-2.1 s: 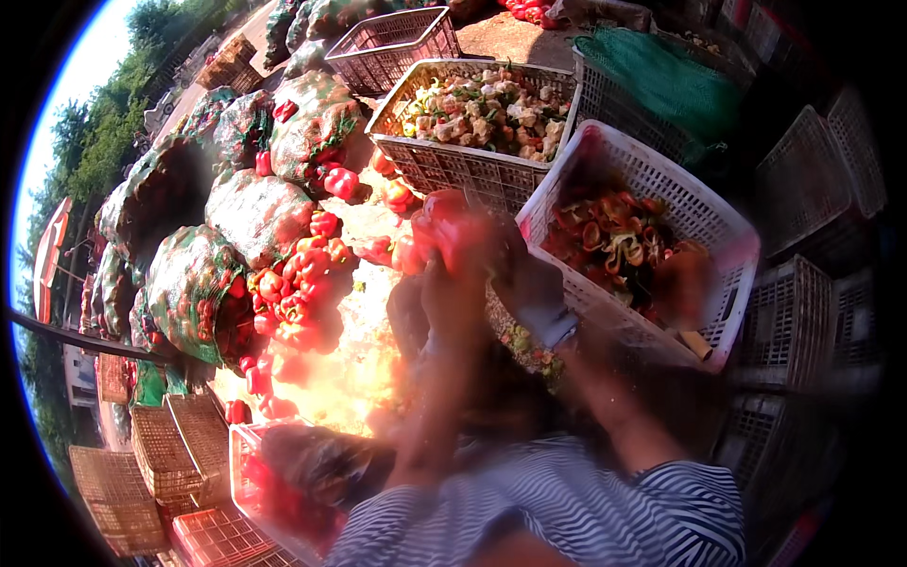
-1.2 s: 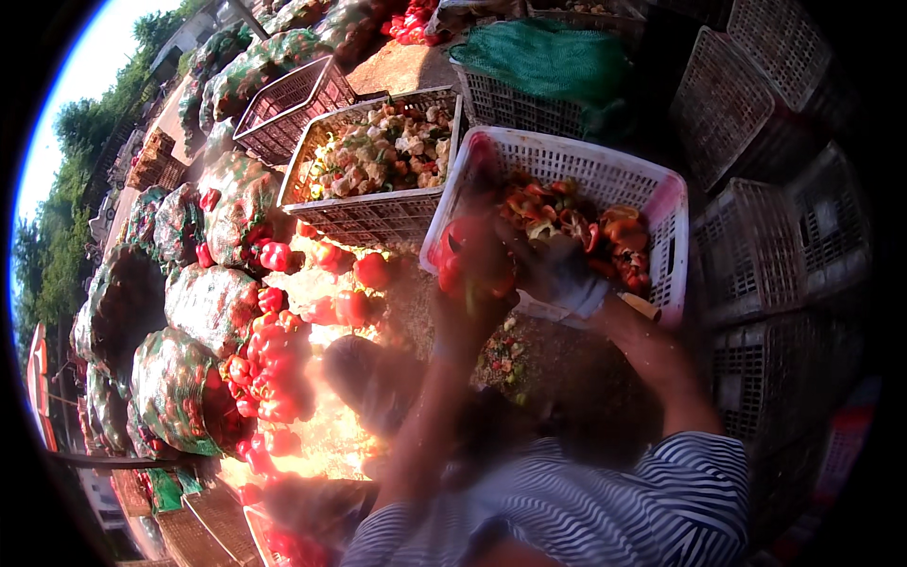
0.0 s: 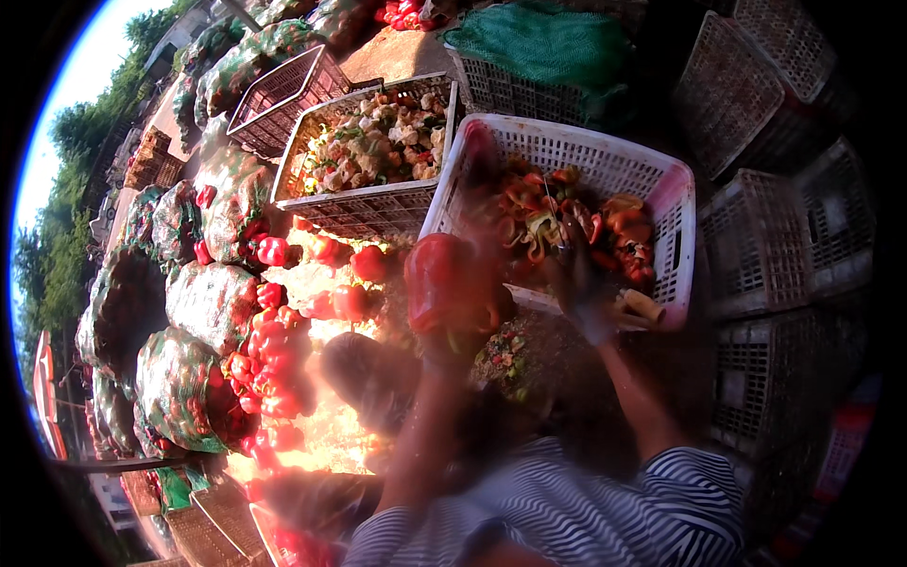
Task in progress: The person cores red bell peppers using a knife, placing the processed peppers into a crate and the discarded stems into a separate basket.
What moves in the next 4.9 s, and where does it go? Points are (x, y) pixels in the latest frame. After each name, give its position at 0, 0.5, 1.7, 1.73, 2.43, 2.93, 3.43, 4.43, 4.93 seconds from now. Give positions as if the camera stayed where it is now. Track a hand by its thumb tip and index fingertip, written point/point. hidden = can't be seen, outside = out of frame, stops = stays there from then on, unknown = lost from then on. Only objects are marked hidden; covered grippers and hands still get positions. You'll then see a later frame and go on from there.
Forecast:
curved knife: (561, 234) (550, 262) (347, 399) (348, 399) (380, 411) (300, 378) (293, 382) (271, 423) (262, 441)
red bell pepper: (451, 286) (448, 317) (290, 386) (291, 387) (319, 385) (304, 405) (299, 431) (295, 469) (289, 457)
left hand: (460, 289)/(466, 270) (389, 320)/(423, 271) (322, 395)/(270, 391) (322, 395)/(271, 391) (306, 404)/(310, 384) (311, 415)/(295, 409) (292, 448)/(291, 429) (294, 461)/(292, 450) (287, 461)/(288, 445)
right hand: (551, 257)/(569, 218) (536, 300)/(547, 242) (361, 430)/(335, 377) (362, 428)/(335, 375) (397, 437)/(383, 403) (305, 416)/(311, 377) (304, 413)/(308, 395) (316, 463)/(283, 463) (295, 457)/(282, 443)

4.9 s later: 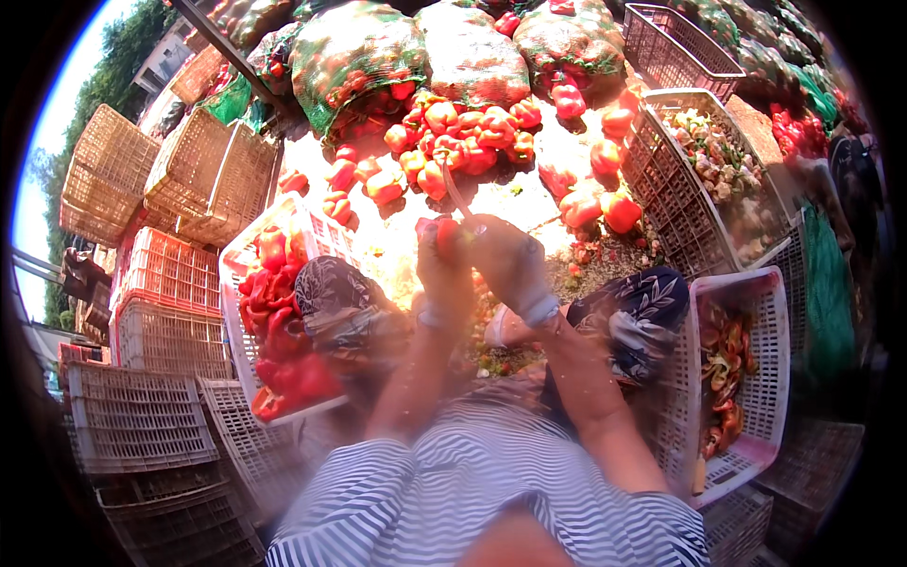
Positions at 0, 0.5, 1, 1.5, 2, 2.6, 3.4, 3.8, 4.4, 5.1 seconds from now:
curved knife: (456, 196) hidden hidden hidden (490, 233) (707, 134) (643, 158) (681, 121) (704, 164) (696, 173)
red bell pepper: (448, 235) (449, 220) (453, 226) (455, 251) (463, 261) (389, 247) (278, 355) hidden hidden hidden
left hand: (433, 232)/(453, 224) (441, 228)/(465, 209) (458, 238)/(492, 230) (475, 279)/(485, 265) (482, 274)/(503, 255) (346, 249)/(369, 210) (333, 332)/(309, 318) (309, 310)/(306, 304) (540, 189)/(534, 193) (638, 230)/(640, 219)
right hand: (464, 247)/(471, 224) (476, 249)/(473, 215) (489, 259)/(476, 242) (480, 286)/(479, 278) (491, 270)/(494, 262) (658, 151)/(655, 146) (640, 174)/(644, 164) (644, 139)/(645, 135) (684, 159)/(675, 160) (685, 174)/(672, 175)

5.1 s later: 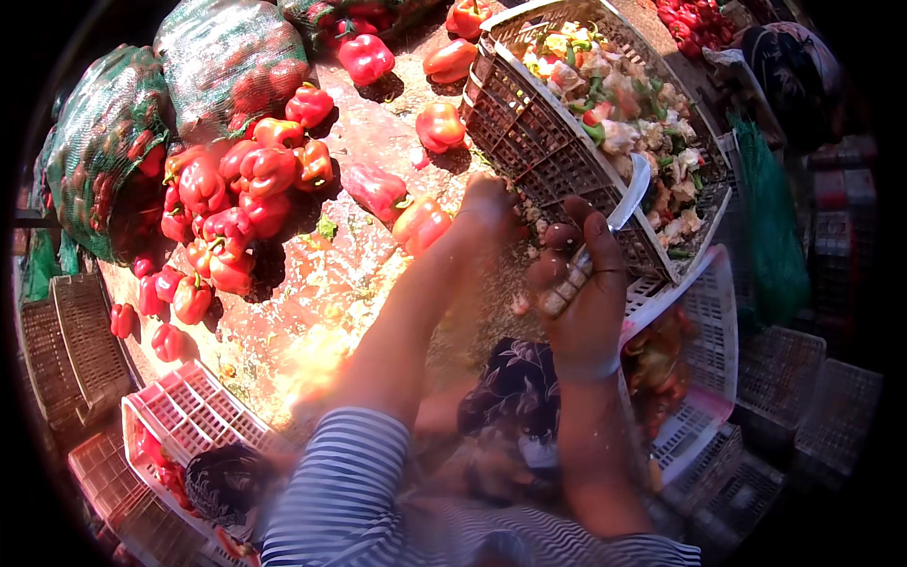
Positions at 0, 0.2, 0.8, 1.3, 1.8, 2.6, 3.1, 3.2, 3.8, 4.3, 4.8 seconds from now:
curved knife: (624, 207) (620, 204) (440, 281) (370, 392) (344, 414) (311, 444) (309, 486) (316, 478) outside (216, 553) outside
red bell pepper: (499, 221) (504, 222) (380, 249) (302, 343) (271, 501) (303, 529) (324, 515) (303, 512) outside outside outside
red pepper half: hidden hidden hidden hidden hidden hidden hidden (352, 505) outside (239, 561) outside
left hand: (513, 220)/(512, 200) (512, 219)/(499, 198) (394, 273)/(338, 229) (324, 359)/(253, 330) (242, 533)/(255, 469) (274, 540)/(279, 519) (285, 533)/(288, 482) (274, 514)/(289, 479) outside outside outside/(270, 564)
right hand: (601, 217)/(572, 209) (590, 217)/(567, 205) (423, 299)/(432, 292) (369, 419)/(375, 409) (357, 429)/(365, 417) (338, 491)/(316, 423) (356, 533)/(313, 486) (352, 530)/(314, 486) outside (248, 560)/(225, 548) outside

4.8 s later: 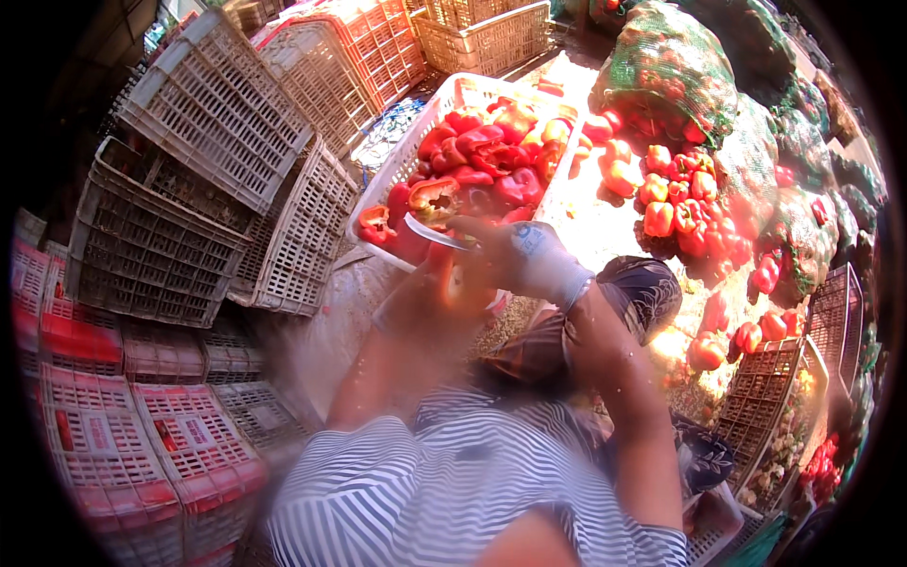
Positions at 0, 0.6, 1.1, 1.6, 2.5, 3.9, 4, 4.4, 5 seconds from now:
curved knife: (441, 237) (440, 233) (455, 204) hidden hidden (801, 369) (794, 376) (786, 369) (776, 357)
red bell pepper: (456, 278) (460, 291) (465, 275) (436, 250) (393, 212) hidden hidden hidden hidden
long red bell pepper: (716, 312) (716, 312) (716, 312) (716, 312) (716, 312) (716, 312) (716, 312) (709, 327) (698, 324)
pepper core with stem: hidden hidden hidden (491, 195) (530, 197) hidden hidden hidden hidden
left hand: (490, 292)/(487, 253) (499, 305)/(498, 254) (454, 246)/(494, 235) (424, 231)/(440, 214) (388, 200)/(380, 179) (704, 289)/(715, 286) (703, 303)/(716, 302) (708, 324)/(715, 323) (699, 328)/(706, 312)
right hand: (475, 273)/(462, 221) (472, 263)/(466, 223) (475, 245)/(478, 224) (472, 202)/(482, 187) (514, 199)/(532, 186) (796, 356)/(791, 352) (786, 364)/(781, 360) (780, 359)/(769, 354) (762, 345)/(759, 346)

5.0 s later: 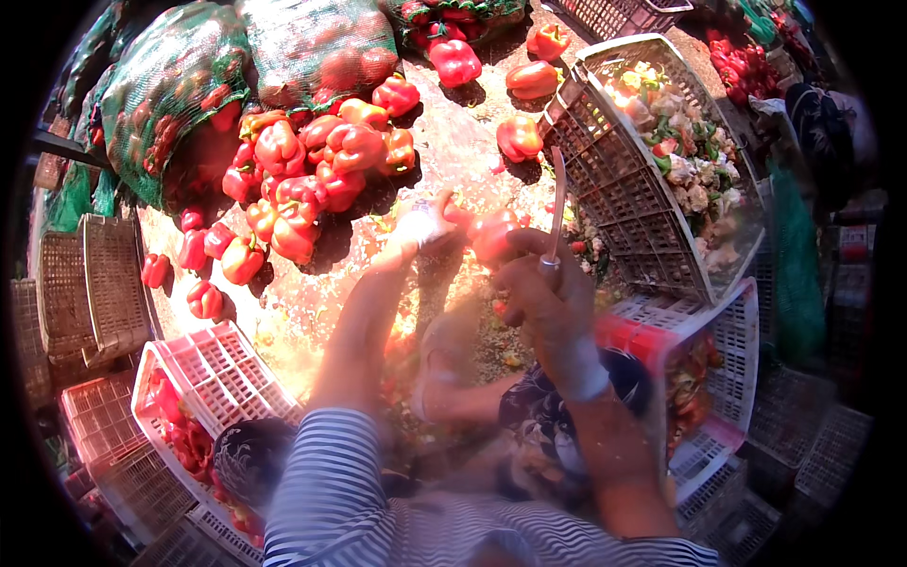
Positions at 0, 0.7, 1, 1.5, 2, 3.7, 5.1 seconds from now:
curved knife: (557, 220) (450, 293) (447, 331) (457, 349) (446, 387) (377, 446) hidden
long red bell pepper: (453, 220) (426, 263) (424, 283) (392, 325) (417, 413) (408, 474) (426, 451)
left hand: (458, 226)/(446, 194) (421, 275)/(404, 242) (408, 291)/(389, 254) (345, 332)/(339, 285) (386, 404)/(370, 361) (367, 460)/(383, 406) (378, 454)/(383, 405)
right hand: (505, 266)/(511, 242) (438, 310)/(453, 319) (432, 350)/(448, 352) (448, 376)/(464, 366) (428, 451)/(435, 355) (422, 477)/(394, 413) (667, 212)/(693, 169)

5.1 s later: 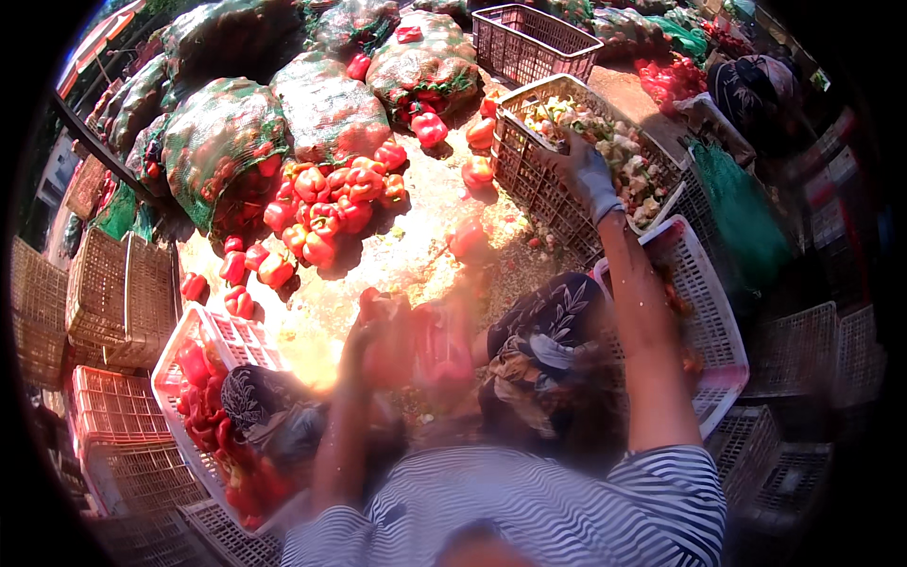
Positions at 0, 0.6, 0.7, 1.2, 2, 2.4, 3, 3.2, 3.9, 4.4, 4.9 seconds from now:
curved knife: hidden (447, 281) (465, 279) (472, 236) (212, 372) (253, 315) (405, 266) (413, 267) (440, 268) (450, 279) (462, 264)
long red bell pepper: (411, 340) (386, 327) (337, 309) (141, 433) hidden hidden hidden hidden hidden hidden hidden
red bell pepper: (468, 240) (468, 240) (468, 240) (468, 240) (468, 240) (468, 240) (468, 240) (468, 240) (490, 253) (429, 240) (447, 240)
red pepper half: hidden (435, 355) (423, 327) (425, 287) (237, 447) (161, 442) (174, 390) hidden hidden hidden hidden
left hand: (373, 324)/(381, 298) (364, 309)/(366, 275) (331, 292)/(329, 267) (150, 430)/(126, 425) (216, 480)/(223, 423) (171, 443)/(154, 435) (175, 384)/(166, 386) (203, 325)/(198, 309) (490, 259)/(490, 227) (410, 230)/(434, 228) (408, 222)/(456, 216)
right hand: (537, 151)/(560, 132) (432, 317)/(425, 312) (441, 312)/(437, 310) (438, 271)/(441, 260) (227, 427)/(218, 397) (255, 374)/(250, 346) (382, 322)/(380, 296) (375, 359)/(363, 327) (416, 278)/(412, 250) (436, 289)/(439, 249) (492, 276)/(480, 212)

